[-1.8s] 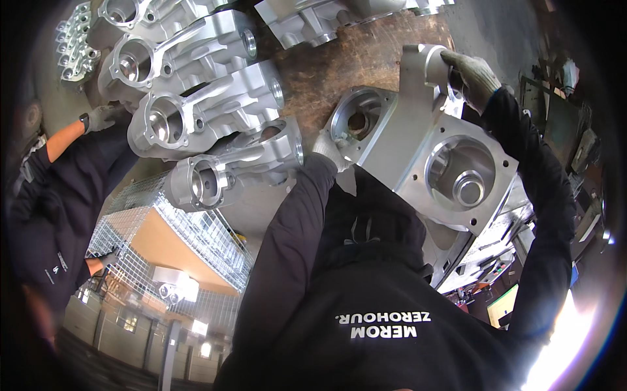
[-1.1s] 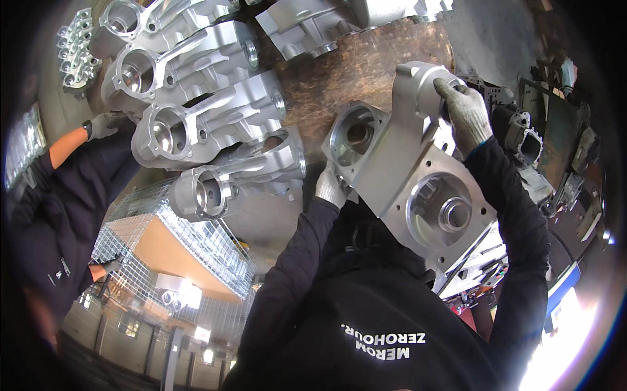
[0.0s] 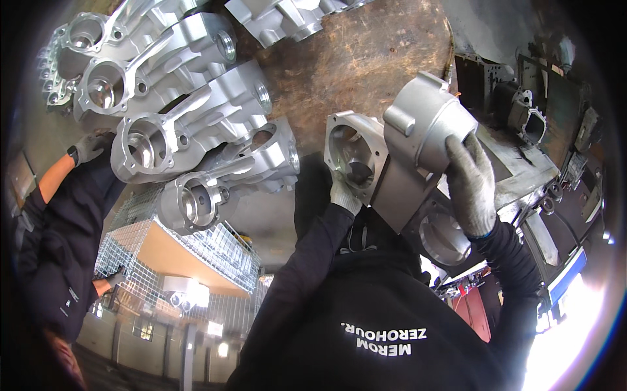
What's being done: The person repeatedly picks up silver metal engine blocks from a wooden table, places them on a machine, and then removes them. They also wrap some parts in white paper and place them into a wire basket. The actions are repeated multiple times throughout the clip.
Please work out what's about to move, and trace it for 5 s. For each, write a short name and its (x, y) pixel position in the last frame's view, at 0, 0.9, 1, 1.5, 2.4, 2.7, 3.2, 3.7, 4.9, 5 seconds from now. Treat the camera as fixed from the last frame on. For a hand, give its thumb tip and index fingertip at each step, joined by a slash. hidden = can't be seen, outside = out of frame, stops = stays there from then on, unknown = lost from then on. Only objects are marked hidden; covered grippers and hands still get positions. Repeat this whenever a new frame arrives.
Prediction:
silver metal engine casting: (409, 171) (421, 166) (421, 165) (412, 245) (365, 310) (404, 317) (418, 213) (381, 139) (424, 200) (467, 258)
left hand: (334, 171)/(353, 169) (323, 103)/(326, 101) (326, 117)/(330, 112) (372, 188)/(364, 170) (398, 154)/(384, 132) (383, 166)/(377, 139) (344, 114)/(326, 95) (303, 112)/(296, 89) (348, 41)/(343, 35) (398, 46)/(378, 52)
right hand: (452, 142)/(446, 124) (447, 192)/(438, 174) (429, 196)/(431, 180) (382, 208)/(393, 193) (378, 176)/(378, 169) (391, 208)/(396, 198) (408, 241)/(404, 232) (421, 248)/(416, 239) (413, 203)/(393, 194) (435, 240)/(420, 227)

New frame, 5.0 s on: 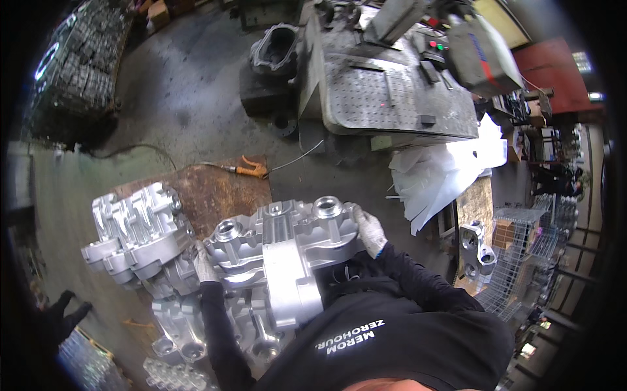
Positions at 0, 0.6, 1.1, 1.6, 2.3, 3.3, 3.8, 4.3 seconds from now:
silver metal engine casting: (282, 249) (408, 114) (421, 99) (416, 104) (387, 115) (395, 108) stops
left hand: (196, 240)/(206, 240) (251, 105)/(263, 101) (272, 99)/(277, 96) (274, 98)/(276, 99) (278, 93)/(284, 95) (298, 223)/(287, 228) (300, 249)/(292, 241) (293, 253)/(293, 246)
right hand: (356, 204)/(349, 211) (445, 114)/(434, 113) (438, 101)/(429, 105) (441, 108)/(432, 106) (412, 123)/(410, 115) (424, 94)/(423, 77) (438, 131)/(441, 119) (422, 251)/(419, 248)

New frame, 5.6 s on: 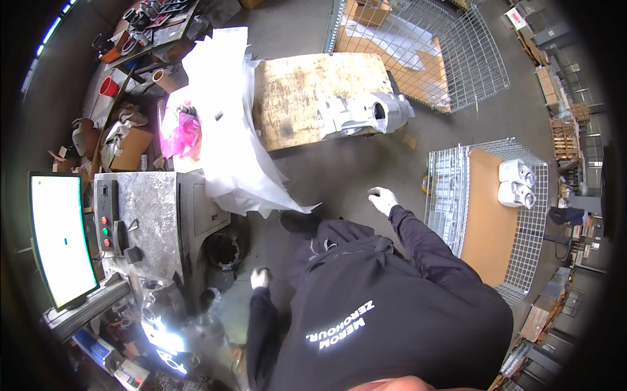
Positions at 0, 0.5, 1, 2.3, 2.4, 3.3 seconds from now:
silver metal engine casting: (366, 114) (366, 114) (368, 119) (389, 105) (391, 105) hidden
left hand: (264, 270)/(266, 268) (286, 176)/(286, 175) (321, 125)/(310, 130) (324, 174)/(318, 171) (319, 201)/(311, 194) (360, 287)/(354, 287)
right hand: (371, 197)/(371, 192) (418, 119)/(415, 124) (395, 110)/(390, 120) (390, 81)/(389, 74) (374, 100)/(372, 95) (271, 193)/(273, 192)

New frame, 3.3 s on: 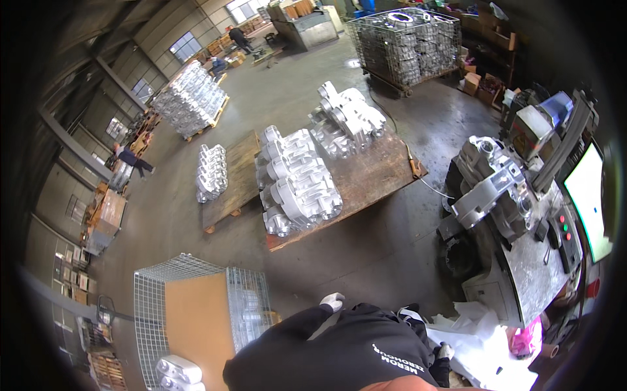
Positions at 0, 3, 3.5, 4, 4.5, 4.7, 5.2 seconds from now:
left hand: (339, 302)/(344, 297) (201, 113)/(165, 105) (329, 226)/(324, 218) (328, 276)/(324, 273) (334, 258)/(335, 258) (331, 269)/(331, 268) (335, 255)/(337, 254)
right hand: (443, 343)/(441, 343) (449, 294)/(450, 295) (446, 281)/(448, 282) (439, 284)/(440, 282) (435, 301)/(436, 302) (421, 328)/(421, 330) (435, 299)/(435, 298)

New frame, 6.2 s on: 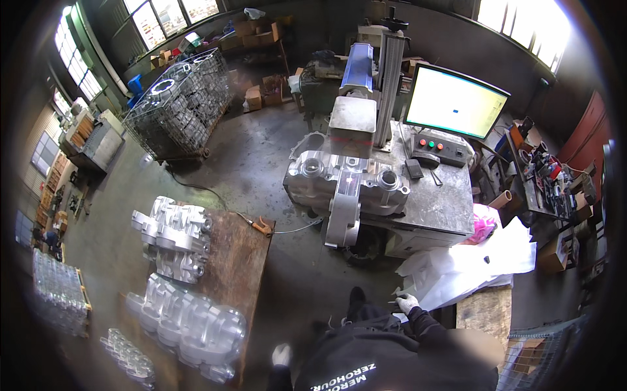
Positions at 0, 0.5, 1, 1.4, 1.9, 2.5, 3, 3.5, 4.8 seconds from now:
left hand: (288, 346)/(288, 344) (298, 341)/(296, 338) (297, 334)/(294, 332) (292, 332)/(289, 330) (297, 334)/(295, 332) (300, 336)/(297, 334) stops
right hand: (396, 299)/(395, 298) (401, 288)/(399, 288) (396, 286)/(396, 286) (391, 281)/(389, 281) (394, 282)/(393, 281) (395, 283)/(394, 282) (397, 285)/(397, 283) stops

